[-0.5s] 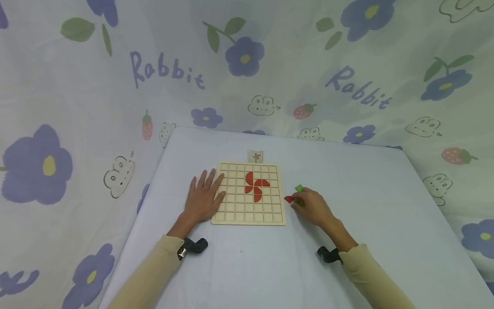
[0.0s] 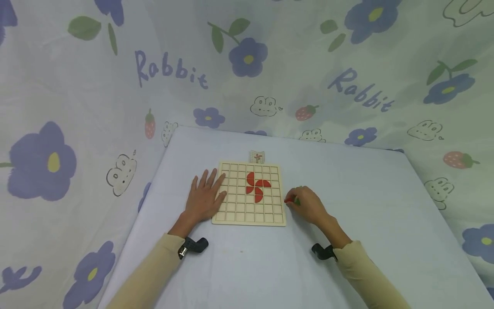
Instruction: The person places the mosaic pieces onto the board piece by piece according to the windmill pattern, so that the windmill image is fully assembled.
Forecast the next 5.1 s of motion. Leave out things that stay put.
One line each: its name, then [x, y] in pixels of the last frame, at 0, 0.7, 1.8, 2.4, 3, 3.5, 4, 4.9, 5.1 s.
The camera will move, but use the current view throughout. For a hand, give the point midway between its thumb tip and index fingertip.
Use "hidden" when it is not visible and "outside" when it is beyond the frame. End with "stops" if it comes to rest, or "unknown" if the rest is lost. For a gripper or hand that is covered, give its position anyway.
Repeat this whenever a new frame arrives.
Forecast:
red quarter-circle tile: [289, 200] [251, 182] [241, 188] stops
green square tile: [297, 203] [297, 203] [297, 203] [297, 203] [298, 204] [291, 209] [289, 209] [251, 198] [250, 199]
right hand: [283, 203] [246, 184] [235, 192] [260, 194] [296, 206] [290, 214] [287, 212] [245, 200] [244, 203]

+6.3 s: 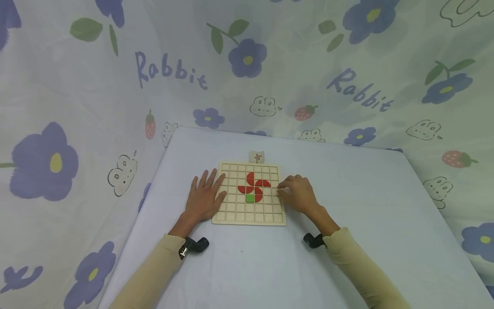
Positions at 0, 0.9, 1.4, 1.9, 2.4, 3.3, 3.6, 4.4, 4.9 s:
orange square tile: hidden [303, 198] [275, 200] [248, 206] stops
green square tile: [300, 189] [300, 189] [300, 189] [300, 189] [300, 189] [300, 189] [300, 189] [292, 191] [256, 210]
right hand: [275, 191] [300, 201] [272, 203] [244, 209] [244, 212] [283, 194] [294, 192] [290, 194] [252, 214]

